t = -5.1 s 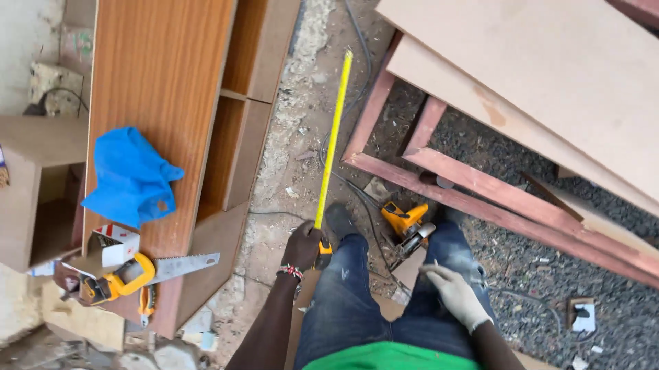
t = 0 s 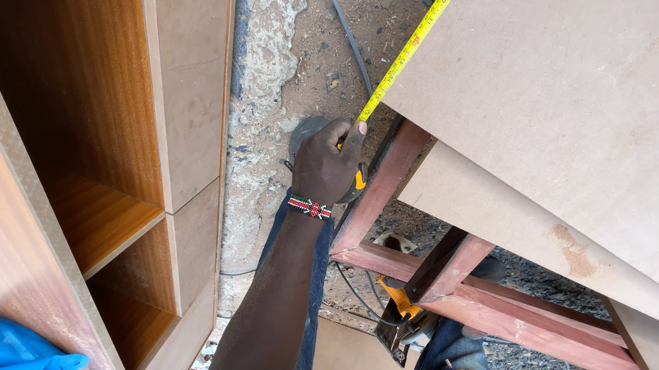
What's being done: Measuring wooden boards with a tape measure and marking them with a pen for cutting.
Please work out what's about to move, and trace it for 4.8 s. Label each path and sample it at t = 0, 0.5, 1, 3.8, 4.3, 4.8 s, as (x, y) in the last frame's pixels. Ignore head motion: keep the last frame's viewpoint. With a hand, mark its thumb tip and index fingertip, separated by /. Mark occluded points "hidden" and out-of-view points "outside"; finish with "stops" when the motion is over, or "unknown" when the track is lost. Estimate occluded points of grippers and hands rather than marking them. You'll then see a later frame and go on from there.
yellow and black tape measure: (355, 180) (356, 180) (358, 179) (395, 271) (393, 271) (385, 269)
left hand: (359, 123)/(356, 147) (359, 123)/(356, 147) (364, 121)/(360, 145) (399, 224)/(395, 243) (395, 224)/(394, 243) (389, 223)/(383, 235)

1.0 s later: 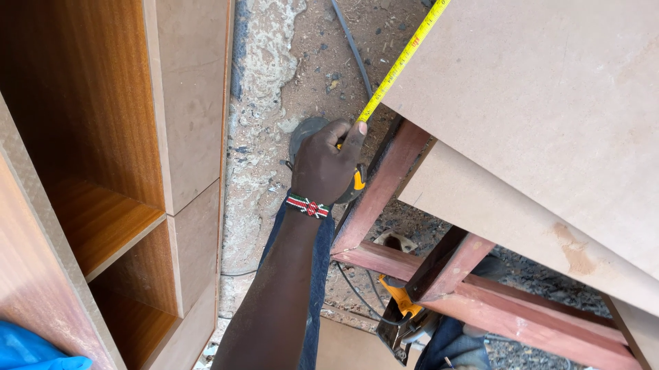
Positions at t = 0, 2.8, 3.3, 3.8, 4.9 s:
yellow and black tape measure: (354, 180) (392, 270) (391, 271) (383, 268) (387, 266)
left hand: (360, 123)/(356, 146) (396, 224)/(392, 243) (392, 224)/(391, 242) (386, 223)/(380, 235) (389, 220)/(383, 233)

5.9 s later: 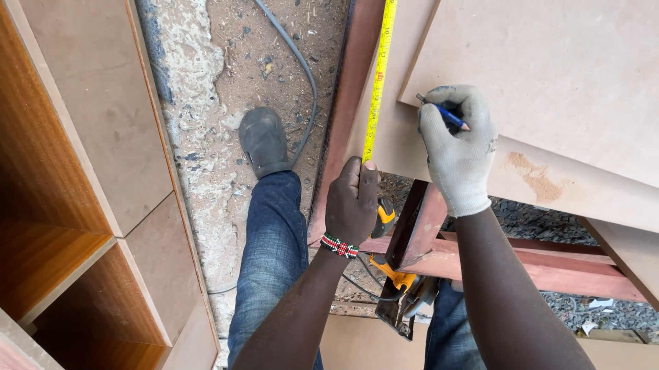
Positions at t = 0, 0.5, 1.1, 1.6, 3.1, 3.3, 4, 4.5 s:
yellow and black tape measure: (383, 216) (383, 214) (406, 211) (411, 198) stops
short blue pencil: (446, 114) (472, 82) (488, 116) (495, 110) (471, 123) (453, 113) (447, 123) (439, 123)
left hand: (367, 165)/(376, 177) (369, 162)/(379, 177) (405, 151)/(407, 174) (410, 136)/(414, 161) (396, 130)/(394, 153) stops
right hand: (431, 101)/(435, 96) (460, 101)/(502, 36) (492, 72)/(480, 83) (501, 68)/(485, 78) (483, 87)/(471, 96) (461, 100)/(460, 110) (429, 105)/(431, 100) (422, 109)/(426, 104)

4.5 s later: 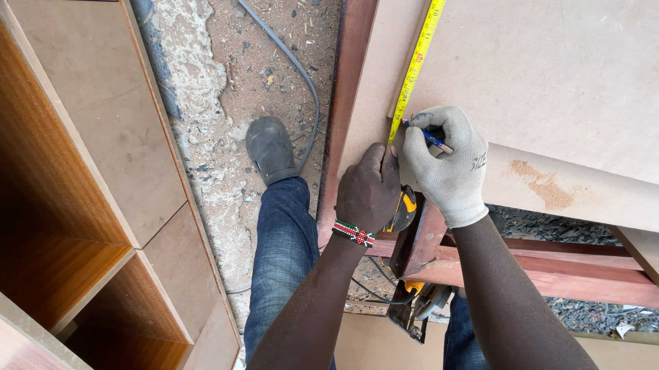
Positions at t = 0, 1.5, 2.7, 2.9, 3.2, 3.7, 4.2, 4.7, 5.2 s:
short blue pencil: (430, 138) (432, 137) (433, 139) (441, 137) (458, 122) (468, 129) (476, 125) (488, 123) (481, 123)
right hand: (412, 124)/(416, 118) (414, 123)/(417, 118) (417, 126)/(419, 122) (424, 124)/(426, 119) (439, 108)/(440, 105) (445, 114)/(445, 112) (455, 111)/(455, 108) (465, 106)/(467, 103) (456, 111)/(457, 111)

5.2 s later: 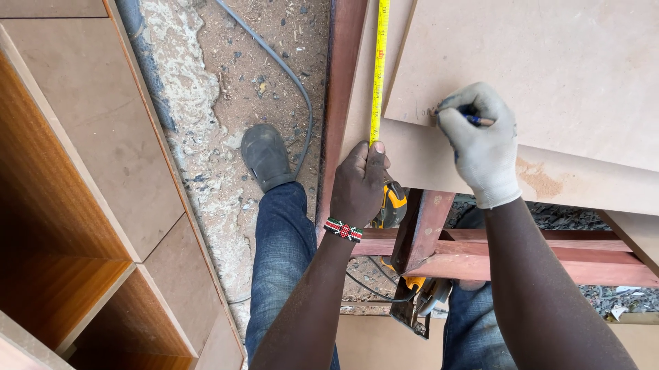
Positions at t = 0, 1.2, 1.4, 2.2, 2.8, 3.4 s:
yellow and black tape measure: (391, 203) (393, 205) (394, 205) (393, 204) (391, 201) (315, 261)
short blue pencil: (470, 118) (480, 60) (487, 57) (477, 80) (506, 90) hidden
left hand: (379, 143)/(387, 164) (376, 145)/(388, 160) (376, 145)/(387, 160) (375, 144)/(386, 161) (374, 140)/(385, 158) (308, 213)/(327, 218)
right hand: (446, 109)/(446, 109) (456, 54)/(453, 53) (460, 52)/(460, 54) (451, 82)/(442, 80) (476, 88)/(470, 85) (400, 258)/(390, 247)

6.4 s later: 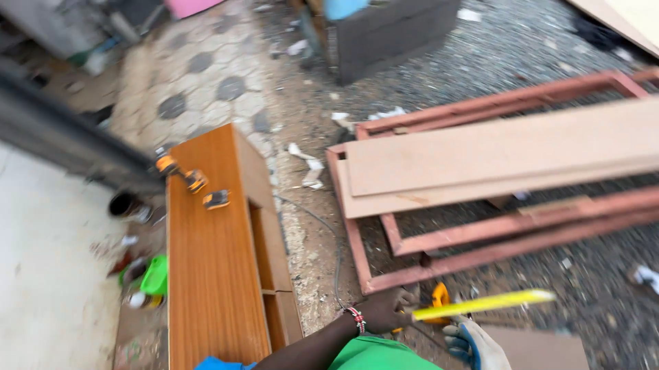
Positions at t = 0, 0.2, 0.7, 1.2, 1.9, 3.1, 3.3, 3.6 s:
yellow and black tape measure: (397, 321) (404, 334) outside outside outside outside outside outside
left hand: (413, 321)/(411, 303) (421, 330)/(417, 309) outside outside outside outside outside outside
right hand: (470, 333)/(460, 324) outside/(483, 358) outside outside outside outside outside outside

